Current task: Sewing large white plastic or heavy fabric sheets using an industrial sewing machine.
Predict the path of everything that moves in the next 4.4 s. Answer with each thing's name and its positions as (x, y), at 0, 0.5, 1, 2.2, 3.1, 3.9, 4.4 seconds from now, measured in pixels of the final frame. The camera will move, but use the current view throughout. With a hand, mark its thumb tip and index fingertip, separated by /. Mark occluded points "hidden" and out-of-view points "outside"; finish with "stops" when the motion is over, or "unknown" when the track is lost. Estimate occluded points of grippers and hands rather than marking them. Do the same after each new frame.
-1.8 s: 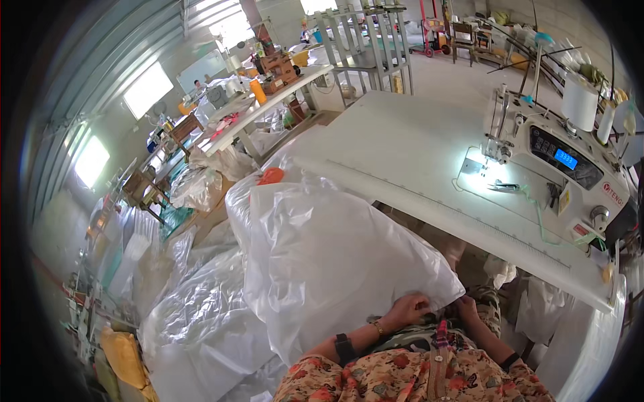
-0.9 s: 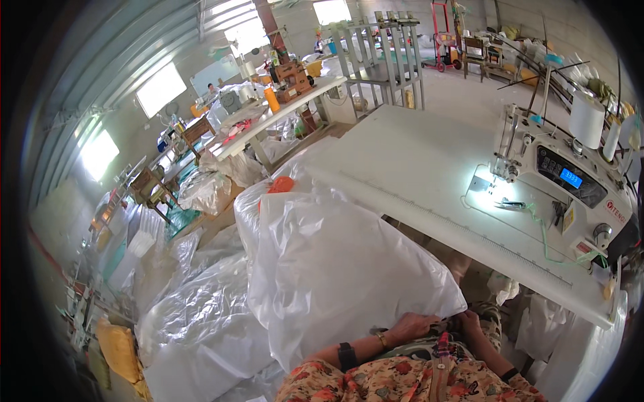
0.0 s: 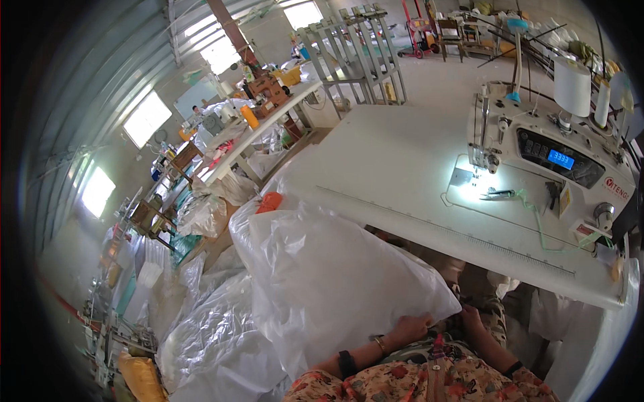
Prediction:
large white plastic sack: (340, 281) (340, 281) (340, 283) (339, 283) (344, 286) (366, 287) (376, 307)
left hand: (424, 326)/(427, 321) (425, 327)/(431, 319) (425, 328)/(428, 321) (424, 328)/(427, 322) (420, 326)/(420, 321) (456, 298)/(462, 286) (443, 298)/(437, 293)
right hand: (457, 309)/(452, 312) (459, 308)/(455, 313) (459, 307)/(457, 314) (459, 307)/(457, 313) (456, 313)/(449, 318) (444, 325)/(438, 321) (451, 311)/(446, 305)

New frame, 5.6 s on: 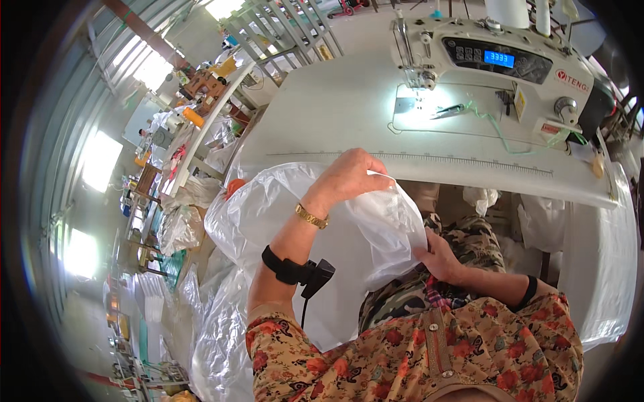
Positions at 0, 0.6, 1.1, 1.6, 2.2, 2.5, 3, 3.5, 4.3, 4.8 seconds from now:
large white plastic sack: (327, 246) (340, 235) (352, 237) (350, 243) (340, 247) (340, 251) (330, 253) (330, 252) (337, 262) hidden
left hand: (389, 185)/(382, 180) (373, 160)/(367, 162) (409, 174)/(401, 176) (410, 172)/(397, 173) (406, 194)/(389, 184) (407, 192)/(389, 185) (408, 203)/(398, 200) (409, 213)/(399, 211) (406, 230)/(399, 226) unknown
right hand: (416, 249)/(412, 236) (475, 240)/(451, 233) (449, 184)/(438, 179) (413, 188)/(416, 198) (423, 196)/(424, 196) (423, 200)/(425, 195) (424, 206)/(424, 197) (422, 216)/(425, 201) (480, 199)/(475, 187) (523, 192)/(514, 191)

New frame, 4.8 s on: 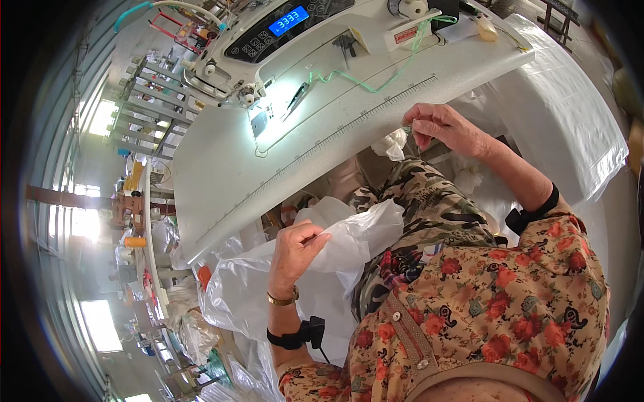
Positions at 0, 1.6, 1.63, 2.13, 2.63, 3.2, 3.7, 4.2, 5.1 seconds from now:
right hand: (413, 124)/(405, 127) (361, 181)/(363, 183) (362, 179)/(364, 182) (375, 173)/(376, 177) (377, 187)/(376, 181) (384, 237)/(362, 232) (382, 242)/(365, 236) stops

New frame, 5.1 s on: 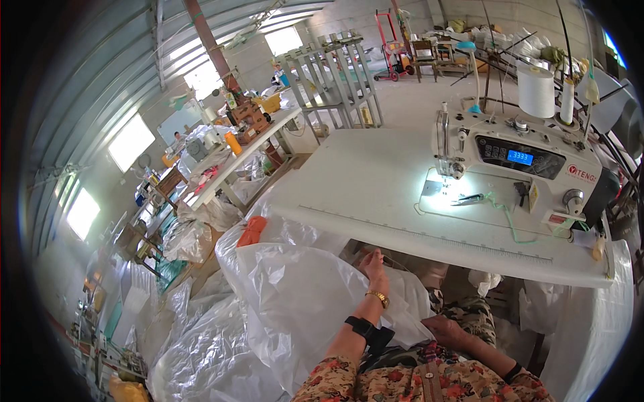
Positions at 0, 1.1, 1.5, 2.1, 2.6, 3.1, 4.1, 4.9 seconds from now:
large white plastic sack: (315, 304) (315, 303) (315, 304) (353, 309) (354, 315) (345, 316) (325, 321) (318, 312)
left hand: (377, 249)/(378, 251) (379, 251)/(379, 250) (382, 253)/(378, 249) (351, 273)/(356, 265) (347, 289)/(351, 278) (349, 273)/(360, 260) (299, 283)/(301, 279) (232, 275)/(233, 269)
right hand: (426, 337)/(420, 323) (426, 336)/(420, 324) (426, 335)/(421, 324) (449, 312)/(446, 301) (441, 327)/(441, 318) (430, 339)/(423, 330) (413, 332)/(402, 328) (384, 339)/(374, 333)

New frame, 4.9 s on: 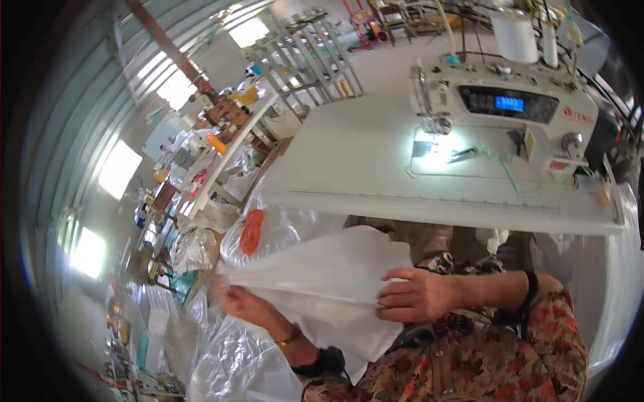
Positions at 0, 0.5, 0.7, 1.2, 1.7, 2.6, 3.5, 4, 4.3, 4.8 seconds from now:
large white plastic sack: (327, 296) (346, 183) (348, 196) (363, 199) (357, 202) (346, 213) (356, 211) (357, 210) (351, 209) (353, 204)
left hand: (232, 279)/(232, 273) (324, 42)/(320, 31) (385, 100)/(380, 85) (406, 125)/(407, 114) (425, 166)/(419, 169) (427, 160)/(423, 160) (435, 156)/(432, 159) (436, 161)/(436, 165) (435, 163)/(432, 167) (424, 158)/(420, 161)
right hand: (395, 316)/(383, 311) (426, 192)/(422, 185) (437, 190)/(431, 182) (444, 188)/(437, 179) (439, 180)/(434, 173) (447, 180)/(438, 170) (455, 172)/(447, 164) (458, 174)/(450, 167) (455, 178)/(447, 170) (445, 173)/(441, 166)

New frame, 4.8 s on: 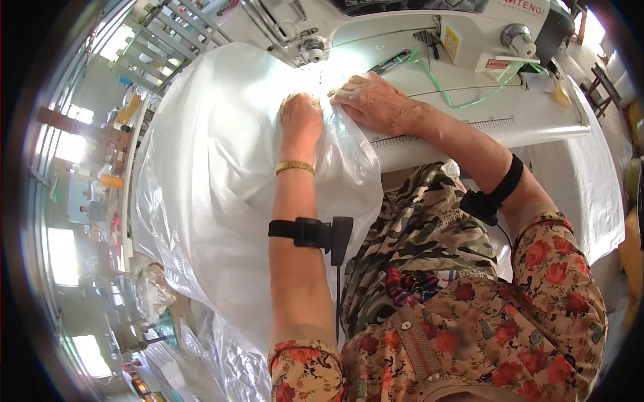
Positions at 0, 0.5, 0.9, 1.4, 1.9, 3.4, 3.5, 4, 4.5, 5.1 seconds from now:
large white plastic sack: (247, 189) (242, 186) (243, 188) (241, 181) (241, 176) (228, 192) (228, 194) (227, 194) (230, 196) (226, 183)
left hand: (314, 97)/(310, 102) (304, 92)/(303, 94) (305, 92)/(302, 94) (303, 92)/(300, 98) (304, 89)/(300, 90) (310, 93)/(303, 90) (309, 97)/(304, 95) (308, 95)/(304, 92) (321, 99)/(307, 81) (320, 98)/(307, 79)
right hand: (345, 108)/(337, 101) (334, 107)/(334, 102) (339, 110)/(338, 107) (342, 115)/(340, 110) (340, 121)/(340, 116) (319, 134)/(314, 125) (319, 135)/(316, 129) (317, 137)/(307, 119) (321, 71)/(329, 61) (319, 68)/(325, 61)

